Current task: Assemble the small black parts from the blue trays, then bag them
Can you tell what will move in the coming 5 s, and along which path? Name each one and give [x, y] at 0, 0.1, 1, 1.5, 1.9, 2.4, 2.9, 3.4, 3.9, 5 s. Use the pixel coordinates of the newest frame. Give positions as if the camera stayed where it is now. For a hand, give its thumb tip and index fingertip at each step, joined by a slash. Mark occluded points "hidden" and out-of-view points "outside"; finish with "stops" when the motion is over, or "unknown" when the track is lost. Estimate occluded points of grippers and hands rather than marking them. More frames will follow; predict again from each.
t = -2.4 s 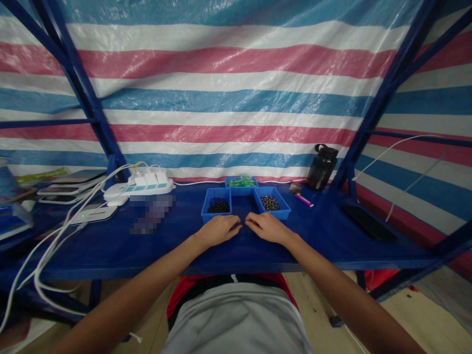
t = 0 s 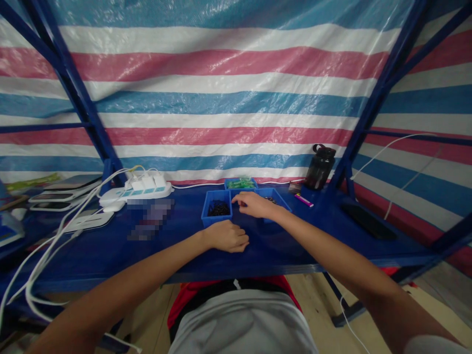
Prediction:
left hand: [248, 244]/[240, 244] [246, 242]/[241, 242] [243, 233]/[244, 232] [243, 230]/[242, 229] [243, 231]/[242, 229] [242, 234]/[239, 235] [243, 236]/[238, 240] [241, 223]/[241, 231] [243, 230]/[248, 230] [246, 237]/[244, 241]
right hand: [242, 208]/[233, 204] [246, 214]/[238, 214] [248, 230]/[249, 230] [247, 230]/[247, 230] [247, 229]/[247, 231] [247, 234]/[247, 232] [248, 236]/[250, 237] [250, 234]/[253, 238] [251, 234]/[254, 239] [255, 234]/[256, 234]

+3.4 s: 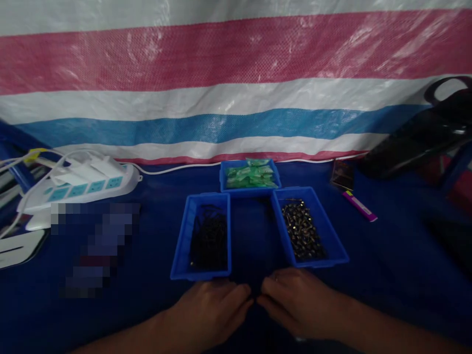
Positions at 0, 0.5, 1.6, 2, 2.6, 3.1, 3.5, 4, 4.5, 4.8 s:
small black part: [254, 298] [262, 297] [266, 294] [257, 288] [261, 284] [261, 284] [261, 288] [265, 294] stops
left hand: [249, 303]/[248, 301] [253, 309]/[262, 303] [256, 309]/[253, 309] [253, 295]/[251, 295] [259, 297]/[257, 293] [260, 297]/[256, 294] [258, 298]/[257, 294] [257, 303]/[260, 299] [254, 305]/[256, 304] [257, 303]/[256, 301]
right hand: [264, 301]/[270, 304] [265, 302]/[270, 309] [273, 302]/[275, 301] [266, 291]/[266, 288] [263, 295]/[266, 293] [264, 294]/[268, 295] [263, 293]/[266, 293] [262, 305]/[269, 297] [265, 302]/[271, 302] [269, 298]/[271, 301]

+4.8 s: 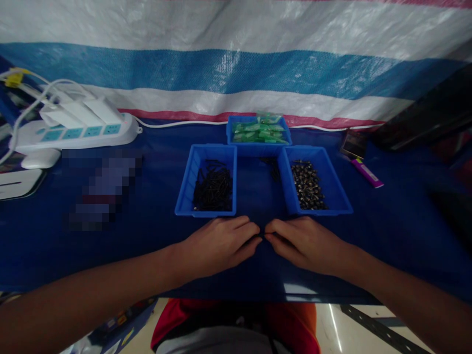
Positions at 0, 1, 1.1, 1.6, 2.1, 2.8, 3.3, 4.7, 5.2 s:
left hand: [258, 241]/[256, 242] [258, 240]/[245, 243] [257, 242]/[245, 244] [254, 244]/[246, 245] [258, 242]/[259, 242] [260, 245]/[261, 244] [255, 249]/[264, 244] [258, 243]/[252, 243] [255, 243]/[246, 247]
right hand: [269, 239]/[270, 243] [265, 240]/[268, 244] [266, 239]/[269, 244] [268, 239]/[271, 245] [269, 239]/[270, 242] [264, 240]/[271, 245] [259, 246]/[270, 244] [268, 241]/[271, 243] [265, 244]/[272, 248]

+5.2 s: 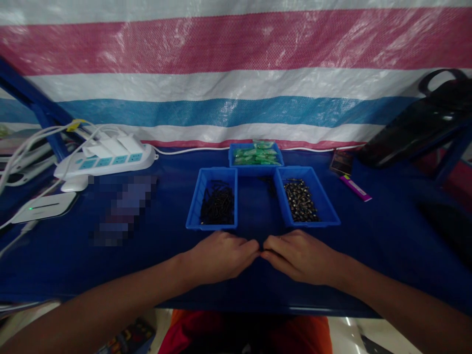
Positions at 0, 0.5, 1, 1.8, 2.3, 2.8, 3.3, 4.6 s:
small black part: [261, 250] [266, 248] [266, 249] [264, 243] [264, 200] hidden hidden hidden
left hand: [255, 255]/[247, 258] [262, 256]/[258, 256] [261, 255]/[264, 256] [257, 253]/[263, 245] [226, 211]/[233, 205] [217, 195]/[221, 187] [216, 185]/[220, 183] [222, 174]/[225, 171]
right hand: [263, 255]/[270, 259] [265, 253]/[272, 254] [258, 257]/[270, 258] [268, 248]/[268, 257] [274, 210]/[271, 210] [265, 197]/[264, 199] [262, 200]/[260, 202] [278, 159]/[272, 155]

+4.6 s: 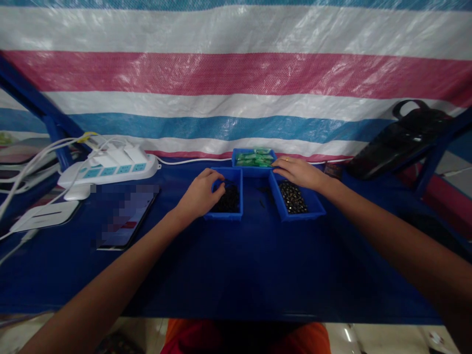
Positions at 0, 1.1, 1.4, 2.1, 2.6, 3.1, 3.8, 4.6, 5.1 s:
small black part: [262, 204] [259, 217] [260, 227] [253, 233] [254, 231] [256, 234] [256, 232] [259, 236] [259, 237]
left hand: [224, 185]/[227, 182] [246, 240]/[243, 242] [249, 238]/[244, 239] [248, 240]/[247, 240] [248, 239]/[248, 237] [250, 239]/[250, 239] [250, 236]/[251, 234] [254, 242]/[258, 241] [255, 242]/[256, 240]
right hand: [276, 171]/[270, 167] [267, 233]/[257, 222] [272, 231]/[261, 230] [257, 237]/[255, 238] [259, 235]/[258, 238] [261, 239]/[261, 242] [261, 238]/[262, 240] [260, 240]/[264, 244] [261, 240]/[266, 244]

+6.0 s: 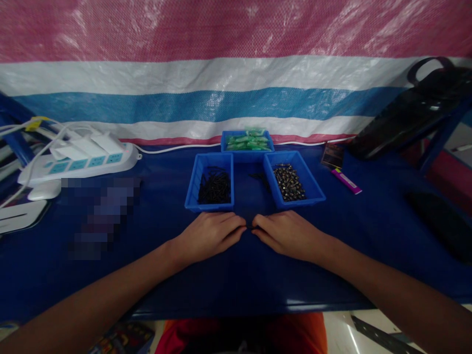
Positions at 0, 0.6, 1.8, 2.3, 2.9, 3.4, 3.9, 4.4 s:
left hand: [243, 231]/[244, 230] [243, 230]/[244, 230] [247, 234]/[244, 236] [244, 232]/[246, 230] [245, 231]/[246, 227] [243, 227]/[248, 222] [247, 237]/[256, 229] [244, 232]/[248, 229]
right hand: [255, 233]/[260, 232] [257, 231]/[259, 229] [254, 236]/[255, 235] [256, 228]/[259, 223] [257, 229]/[261, 230] [256, 224]/[257, 223] [257, 230]/[259, 231] [254, 233]/[262, 233]

